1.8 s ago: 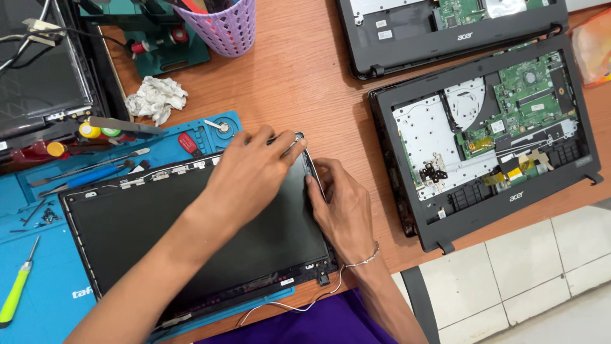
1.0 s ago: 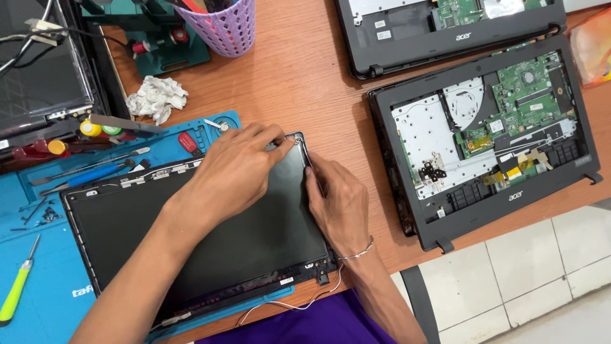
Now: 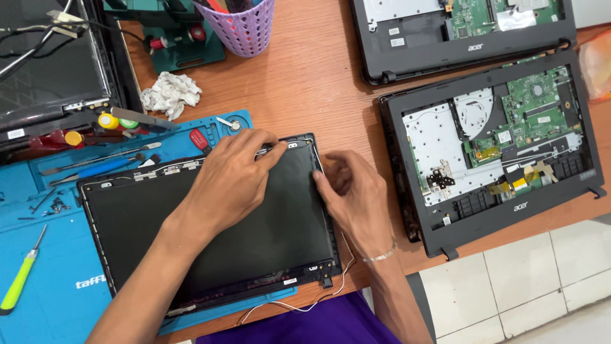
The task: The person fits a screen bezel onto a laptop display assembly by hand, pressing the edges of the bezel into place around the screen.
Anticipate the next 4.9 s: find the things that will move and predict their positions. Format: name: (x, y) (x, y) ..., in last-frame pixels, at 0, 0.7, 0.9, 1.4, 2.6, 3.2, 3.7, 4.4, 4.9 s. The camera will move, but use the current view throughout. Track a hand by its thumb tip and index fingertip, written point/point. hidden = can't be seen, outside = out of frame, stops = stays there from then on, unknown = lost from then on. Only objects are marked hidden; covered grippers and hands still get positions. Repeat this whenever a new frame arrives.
left hand: (259, 171)/(281, 145) (256, 174)/(275, 144) (263, 175)/(283, 144) (272, 170)/(288, 140) (285, 172)/(303, 137) (281, 168)/(305, 137) (282, 166)/(304, 136) (280, 168)/(302, 137) (279, 167)/(310, 139)
right hand: (317, 174)/(330, 159) (321, 196)/(326, 179) (318, 193)/(324, 180) (317, 191)/(322, 179) (317, 182)/(323, 170) (320, 193)/(326, 175) (320, 192)/(320, 176) (318, 188)/(319, 158) (321, 188)/(318, 165)

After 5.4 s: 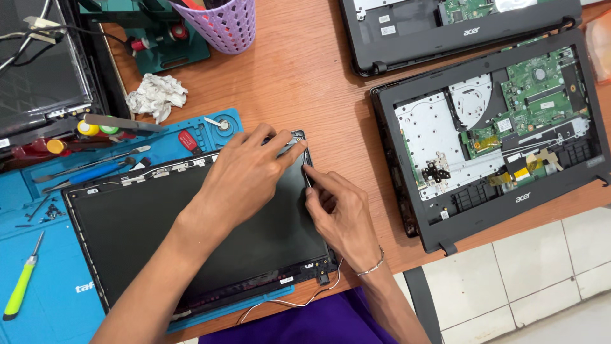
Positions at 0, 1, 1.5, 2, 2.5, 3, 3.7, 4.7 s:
right hand: (309, 191)/(304, 167) (324, 186)/(319, 166) (328, 186)/(325, 167) (324, 187)/(321, 169) (308, 174)/(307, 152) (307, 175)/(304, 141) (310, 176)/(306, 143) (310, 179)/(312, 140)

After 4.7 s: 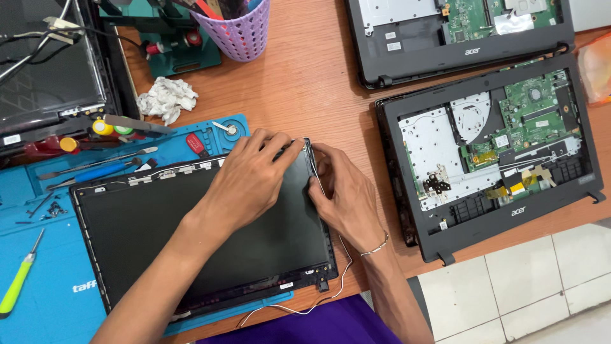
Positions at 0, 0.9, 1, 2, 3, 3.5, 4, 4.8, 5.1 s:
left hand: (273, 171)/(298, 139) (281, 170)/(293, 146) (280, 170)/(294, 146) (283, 177)/(297, 143) (280, 174)/(298, 144) (278, 171)/(301, 142) (281, 174)/(297, 143) (283, 172)/(299, 141) (287, 170)/(297, 140)

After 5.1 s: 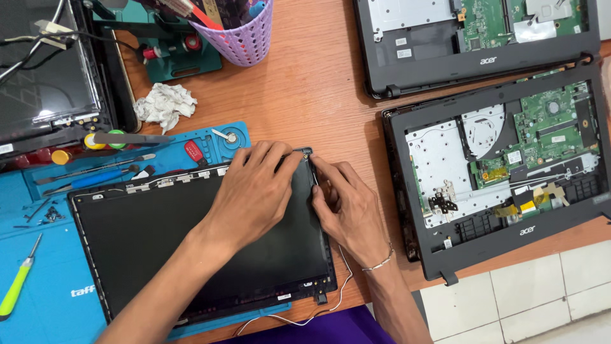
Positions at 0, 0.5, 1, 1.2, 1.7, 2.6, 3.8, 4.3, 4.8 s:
right hand: (316, 191)/(314, 157) (316, 190)/(310, 156) (317, 189)/(316, 158) (318, 189)/(318, 158) (319, 156)/(314, 156) (314, 155)/(317, 155) (311, 152)/(314, 155) (313, 153)/(314, 156) (318, 155)/(311, 156)

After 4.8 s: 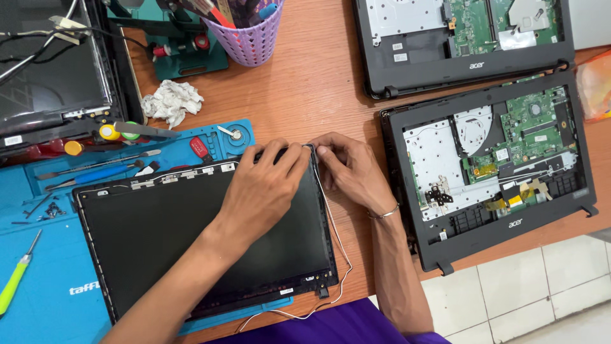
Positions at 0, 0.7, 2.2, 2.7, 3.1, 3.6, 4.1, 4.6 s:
right hand: (317, 148)/(310, 150) (315, 148)/(314, 149) (311, 171)/(310, 149) (309, 171)/(310, 153) (311, 166)/(315, 148) (315, 158)/(313, 143) (313, 151)/(313, 144) (311, 149)/(312, 143)

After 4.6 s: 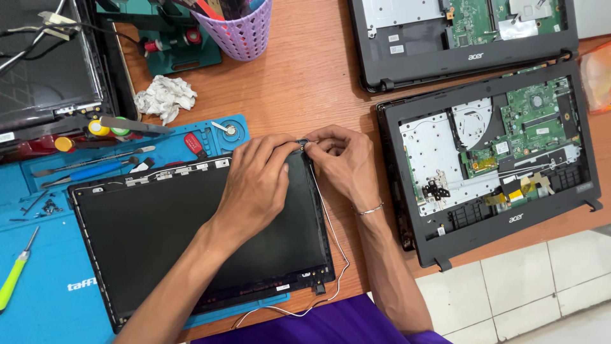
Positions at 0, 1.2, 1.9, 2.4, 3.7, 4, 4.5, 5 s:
left hand: (284, 169)/(295, 145) (272, 181)/(289, 148) (279, 178)/(295, 146) (280, 170)/(302, 141) stops
right hand: (309, 145)/(309, 139) (306, 142)/(308, 144) (312, 149)/(307, 143) (312, 158)/(306, 142) (315, 191)/(317, 185) (313, 193)/(310, 183) (315, 194)/(308, 180) (311, 197)/(304, 178)

